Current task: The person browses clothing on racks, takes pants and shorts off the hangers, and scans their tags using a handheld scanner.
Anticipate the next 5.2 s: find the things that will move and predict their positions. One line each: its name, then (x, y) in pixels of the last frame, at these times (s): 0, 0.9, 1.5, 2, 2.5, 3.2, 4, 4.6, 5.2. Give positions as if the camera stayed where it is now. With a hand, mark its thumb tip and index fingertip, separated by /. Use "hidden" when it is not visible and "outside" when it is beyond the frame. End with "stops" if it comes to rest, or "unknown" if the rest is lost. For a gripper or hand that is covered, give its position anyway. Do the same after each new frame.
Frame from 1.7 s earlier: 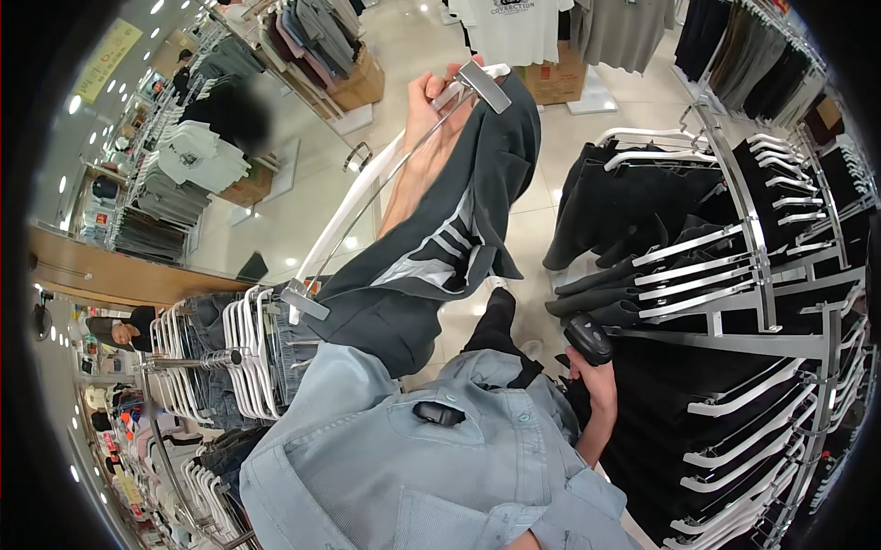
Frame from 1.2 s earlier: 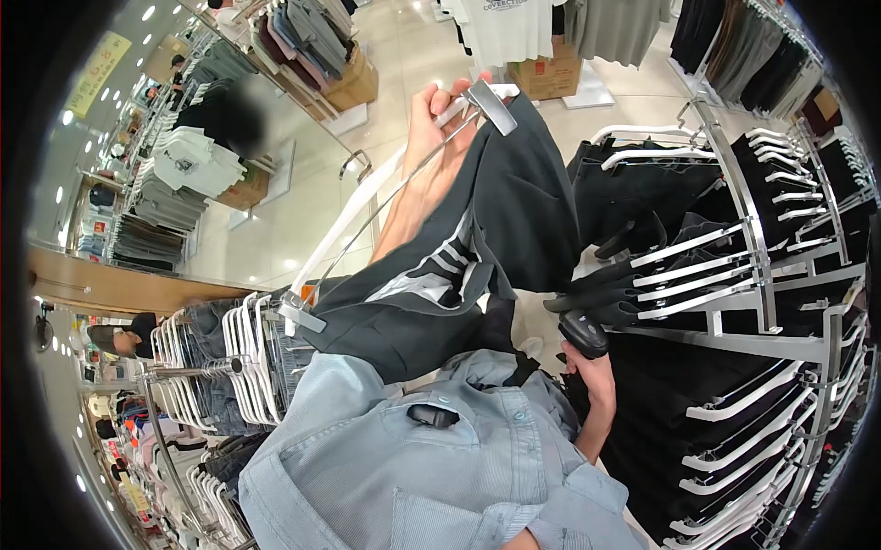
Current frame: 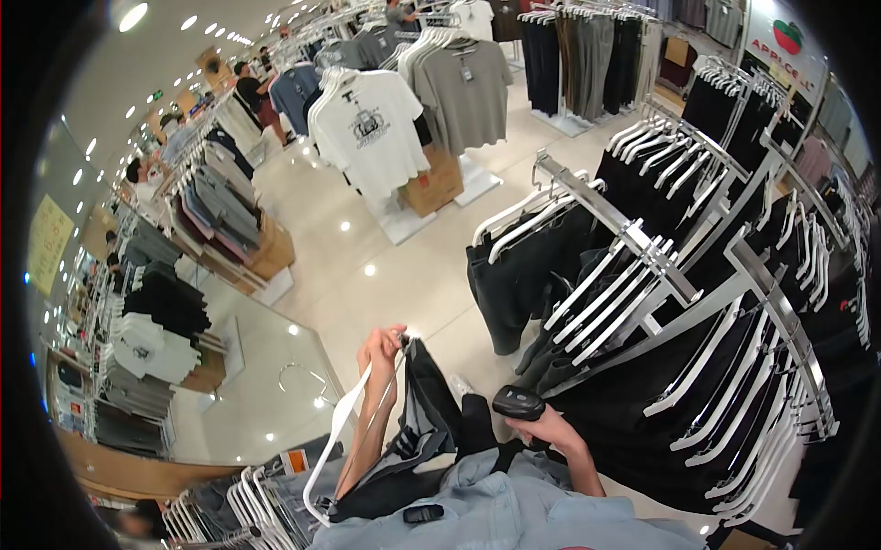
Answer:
dark grey pants on white clip hanger: (406, 426) (425, 398) (432, 387) (443, 407) (465, 452) (487, 453) (402, 406) (412, 410) (418, 409)
black handheld barcode scanner: (519, 404) (457, 421) (462, 420) (500, 414) (528, 425) (532, 404) (514, 392) (517, 383) (511, 399)
left hand: (374, 328)/(388, 353) (385, 311)/(387, 322) (384, 328)/(382, 338) (380, 372)/(382, 366) (414, 472)/(422, 460) (469, 491)/(472, 484) (358, 422)/(374, 421) (374, 439)/(395, 427) (374, 428)/(403, 409)
right hand: (507, 421)/(508, 414) (442, 455)/(454, 445) (457, 450)/(457, 438) (497, 449)/(487, 422) (537, 457)/(513, 440) (525, 434)/(520, 425) (502, 410)/(504, 410) (499, 399)/(499, 401) (493, 417)/(496, 414)

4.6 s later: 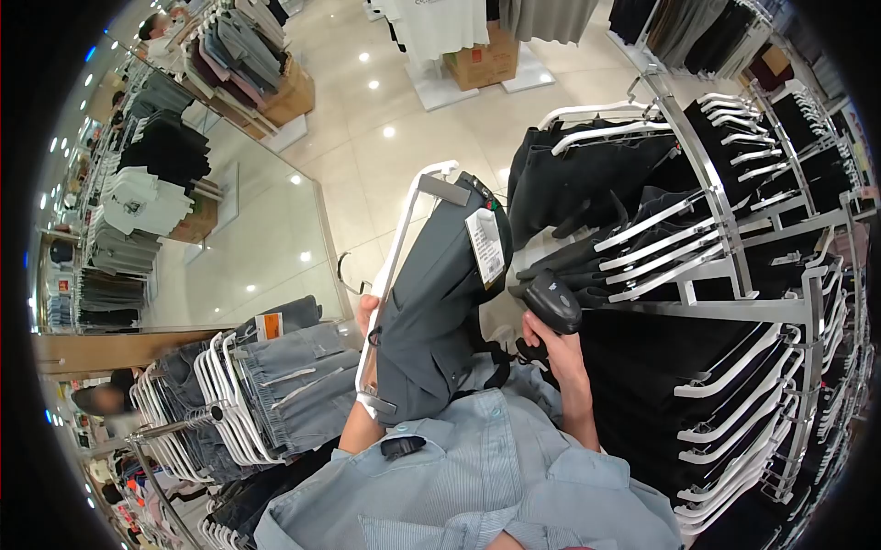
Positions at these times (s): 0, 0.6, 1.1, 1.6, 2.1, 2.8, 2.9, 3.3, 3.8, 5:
dark grey pants on white clip hanger: (427, 302) (434, 304) (434, 306) (436, 309) (431, 313) (436, 320) (437, 321) (438, 326) (447, 327) (478, 318)
black handheld barcode scanner: (552, 302) (539, 318) (538, 317) (533, 318) (523, 318) (533, 328) (534, 330) (537, 334) (544, 342) (571, 339)
left hand: (371, 331)/(401, 321) (375, 316)/(417, 300) (369, 317)/(429, 286) (368, 319)/(424, 291) (366, 321)/(417, 293) (373, 329)/(423, 307) (375, 335)/(424, 313) (378, 331)/(426, 311) (383, 329)/(430, 313) (406, 319)/(462, 299)
right hand: (527, 315)/(526, 316) (515, 334)/(518, 331) (513, 333)/(516, 329) (509, 337)/(510, 321) (500, 338)/(502, 323) (508, 346)/(513, 342) (509, 346)/(515, 344) (513, 352)/(517, 349) (520, 357)/(526, 353) (545, 352)/(551, 350)

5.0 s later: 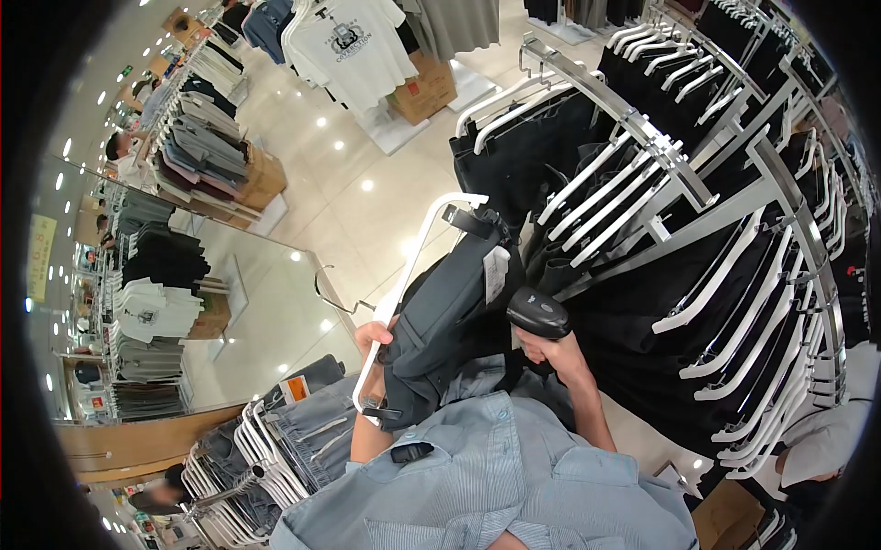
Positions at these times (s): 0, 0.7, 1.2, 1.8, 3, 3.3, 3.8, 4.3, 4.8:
dark grey pants on white clip hanger: (438, 319) (444, 315) (444, 305) (442, 278) (507, 181) (531, 166) (560, 151) (563, 150) (568, 158)
black handheld barcode scanner: (538, 313) (546, 313) (538, 303) (532, 272) (544, 246) (541, 261) (547, 272) (530, 263) (524, 247)
left hand: (374, 336)/(418, 307) (391, 325)/(425, 311) (392, 321)/(416, 314) (404, 293)/(428, 285) (506, 198)/(514, 206) (538, 176)/(539, 185) (582, 137)/(581, 154) (588, 137)/(584, 146) (511, 179)/(517, 180)
right hand: (516, 334)/(523, 330) (524, 331)/(532, 329) (517, 324)/(525, 320) (513, 291)/(522, 292) (525, 255)/(529, 247) (523, 274)/(533, 263) (526, 280)/(539, 278) (512, 265)/(524, 266) (504, 252)/(517, 250)

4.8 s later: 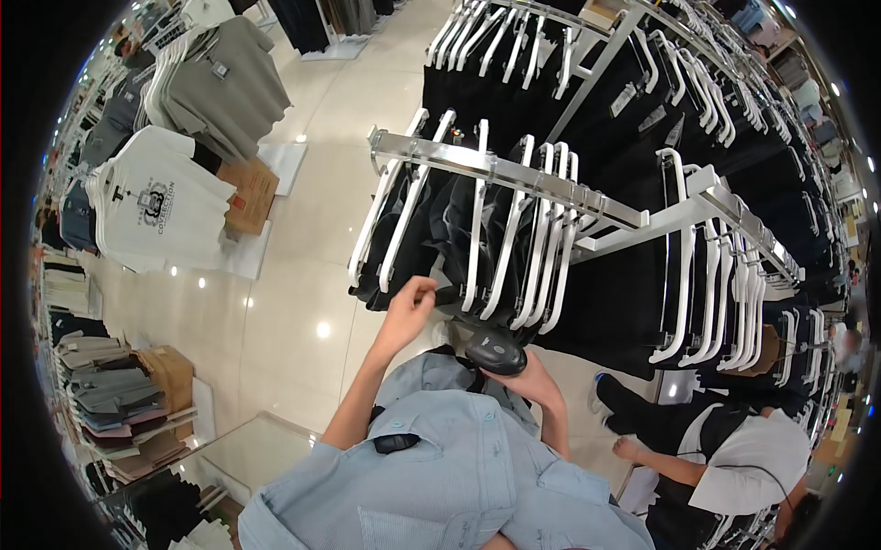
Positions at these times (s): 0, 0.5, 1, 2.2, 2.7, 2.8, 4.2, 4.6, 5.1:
dark grey pants on white clip hanger: (471, 234) (470, 232) (458, 237) (473, 210) stops
black handheld barcode scanner: (494, 351) (514, 321) (501, 322) (442, 293) (462, 282) (461, 281) (461, 280) (460, 297) (501, 335)
left hand: (433, 293)/(436, 286) (461, 307)/(452, 287) (437, 300)/(429, 290) (450, 320)/(450, 305) (460, 322)/(456, 299) (461, 322)/(457, 299) (461, 319)/(457, 299) (457, 319)/(450, 303) (459, 299)/(445, 287)
right hand: (484, 370)/(487, 354) (488, 331)/(489, 329) (476, 336)/(477, 334) (445, 316)/(456, 291) (450, 301)/(471, 295) (451, 300)/(471, 295) (452, 297)/(470, 292) (460, 313)/(468, 299) (494, 354)/(497, 339)

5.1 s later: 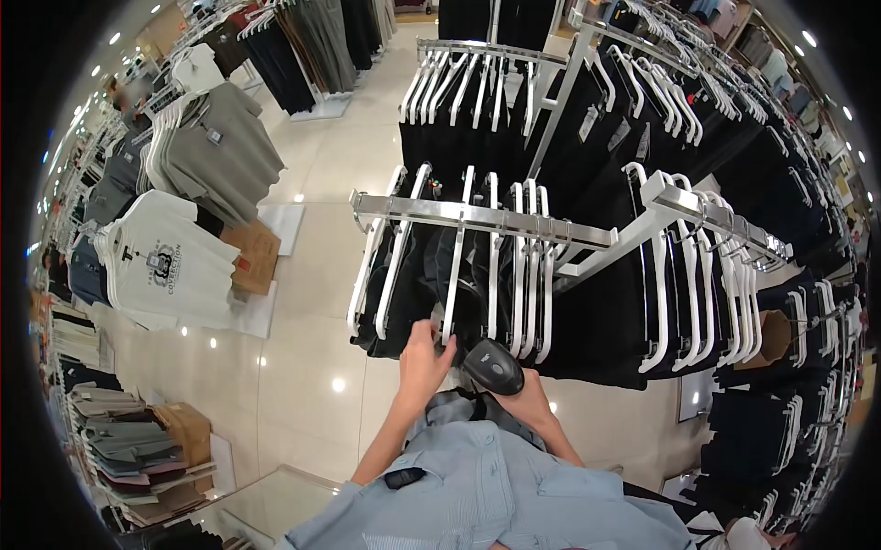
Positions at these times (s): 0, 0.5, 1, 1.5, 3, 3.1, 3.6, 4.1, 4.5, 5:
dark grey pants on white clip hanger: (456, 258) (444, 250) (443, 255) (440, 258) (442, 259) (442, 257) (443, 253) (432, 257) (423, 256) (431, 258)
black handheld barcode scanner: (493, 367) (494, 366) (491, 363) (484, 382) (468, 390) (469, 389) (477, 382) (482, 385) (491, 386) (482, 390)
black shorts on white hanger: (493, 263) (493, 263) (493, 263) (494, 261) (482, 256) (483, 256) (476, 252) (477, 275) (477, 275) (470, 259)
left hand: (450, 338)/(437, 329) (444, 291)/(440, 289) (442, 285)/(429, 265) (500, 307)/(482, 307) (479, 303)/(467, 315) (479, 300)/(463, 315) (472, 296)/(456, 314) (453, 281)/(442, 304) (452, 279)/(437, 291) (470, 286)/(458, 301)
right hand: (489, 385)/(490, 371) (492, 385)/(494, 365) (489, 382)/(492, 369) (491, 397)/(490, 384) (475, 404)/(475, 390) (476, 403)/(477, 389) (486, 400)/(485, 385) (493, 399)/(493, 387) (501, 401)/(501, 387) (495, 407)/(490, 390)

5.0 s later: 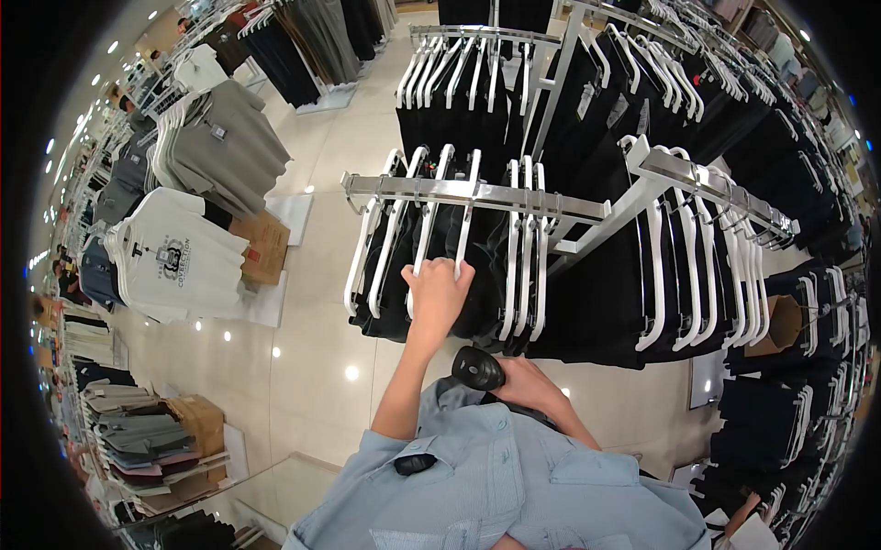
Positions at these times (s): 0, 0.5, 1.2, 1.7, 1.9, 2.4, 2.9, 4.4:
black handheld barcode scanner: (478, 368) (482, 370) (483, 375) (500, 371) (505, 374) (525, 374) (549, 384) (576, 386)
black shorts on white hanger: (464, 236) (447, 229) (452, 247) stops
black shorts on white hanger: (512, 252) (512, 252) (500, 249) (484, 243) (488, 239) (497, 236) (496, 248) (502, 261)
left hand: (463, 263)/(452, 278) (440, 256)/(432, 272) (496, 277)/(485, 282) (485, 277)/(474, 283) (488, 272)/(476, 278) (514, 281)/(501, 250) (520, 295)/(510, 293) (537, 306)/(523, 308)
right hand: (490, 386)/(486, 368) (494, 387)/(490, 369) (493, 391)/(494, 378) (510, 389)/(511, 375) (516, 389)/(520, 379) (535, 388)/(537, 377) (562, 397)/(555, 384) (585, 399)/(584, 388)

